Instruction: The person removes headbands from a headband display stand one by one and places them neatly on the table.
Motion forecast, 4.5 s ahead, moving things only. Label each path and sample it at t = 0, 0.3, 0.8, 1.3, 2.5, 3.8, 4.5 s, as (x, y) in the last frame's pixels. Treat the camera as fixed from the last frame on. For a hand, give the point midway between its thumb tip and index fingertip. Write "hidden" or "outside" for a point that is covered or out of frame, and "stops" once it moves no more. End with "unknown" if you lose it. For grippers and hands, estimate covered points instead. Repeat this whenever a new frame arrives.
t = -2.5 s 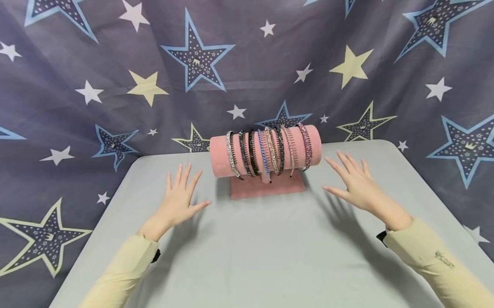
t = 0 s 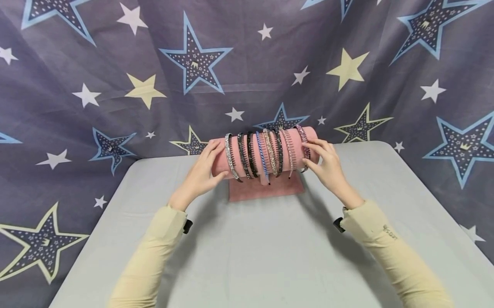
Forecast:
purple beaded black headband: (305, 143) (306, 143) (310, 139) (315, 137) (327, 135) (337, 143) (335, 155)
right hand: (298, 152) (299, 151) (305, 147) (310, 144) (322, 142) (344, 153) (345, 164)

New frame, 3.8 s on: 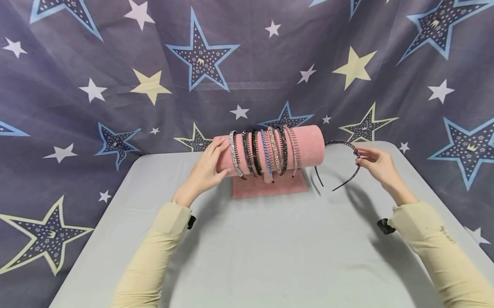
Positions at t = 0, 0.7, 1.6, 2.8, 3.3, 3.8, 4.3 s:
purple beaded black headband: (342, 143) (341, 154) (337, 166) (336, 170) stops
right hand: (349, 153) (349, 163) (348, 170) (346, 175) (347, 174) (343, 165) (337, 160)

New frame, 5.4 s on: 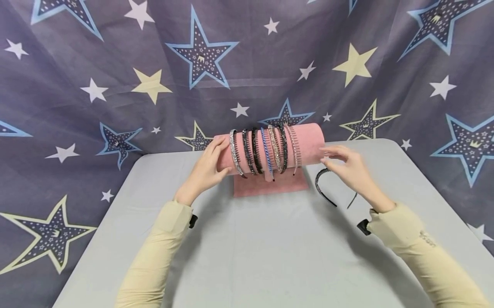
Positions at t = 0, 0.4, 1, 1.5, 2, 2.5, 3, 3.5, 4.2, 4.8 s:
pale pink beaded headband: (295, 144) (295, 144) (295, 144) (294, 143) (294, 143) (295, 143) (297, 141) (299, 140) (306, 139) (314, 136)
right hand: (316, 155) (303, 156) (293, 156) (289, 155) (287, 154) (288, 153) (291, 151) (293, 150) (300, 148) (309, 146)

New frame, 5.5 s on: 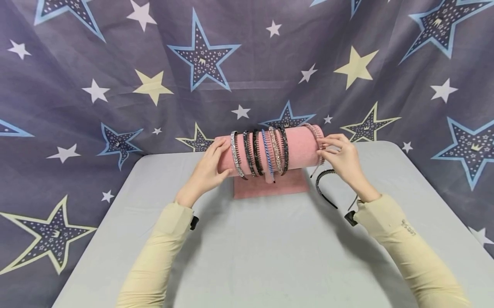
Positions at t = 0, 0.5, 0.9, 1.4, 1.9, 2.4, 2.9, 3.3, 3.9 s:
pale pink beaded headband: (317, 138) (322, 135) (324, 136) (334, 132) (354, 130) (366, 136) (377, 142) (384, 151) (388, 159)
right hand: (313, 147) (318, 143) (321, 142) (330, 138) (358, 140) (374, 144) (389, 150) (393, 157) (398, 165)

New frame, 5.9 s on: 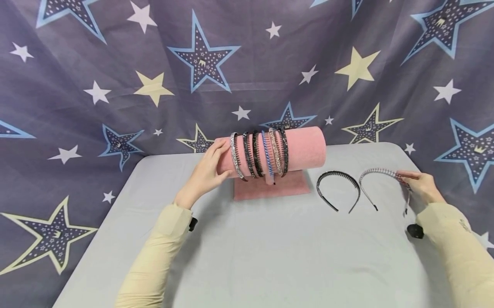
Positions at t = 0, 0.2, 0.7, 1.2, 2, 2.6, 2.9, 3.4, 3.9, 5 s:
black beaded headband: (286, 148) (286, 148) (286, 148) (286, 148) (286, 148) (286, 148) (285, 146) (285, 146) (286, 146) (299, 142)
right hand: (390, 175) (393, 172) (378, 157) (355, 145) (296, 152) (280, 157) (279, 157) (278, 155) (280, 154) (293, 151)

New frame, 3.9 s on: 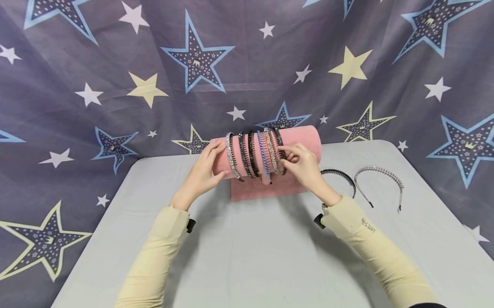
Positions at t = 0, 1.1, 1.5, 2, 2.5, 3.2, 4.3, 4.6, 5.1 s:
black beaded headband: (281, 145) (294, 141) (299, 140) (307, 138) (315, 138) (320, 136) (338, 127) (345, 129) (352, 147)
right hand: (275, 154) (288, 150) (294, 150) (300, 148) (308, 147) (314, 145) (337, 140) (349, 143) (366, 159)

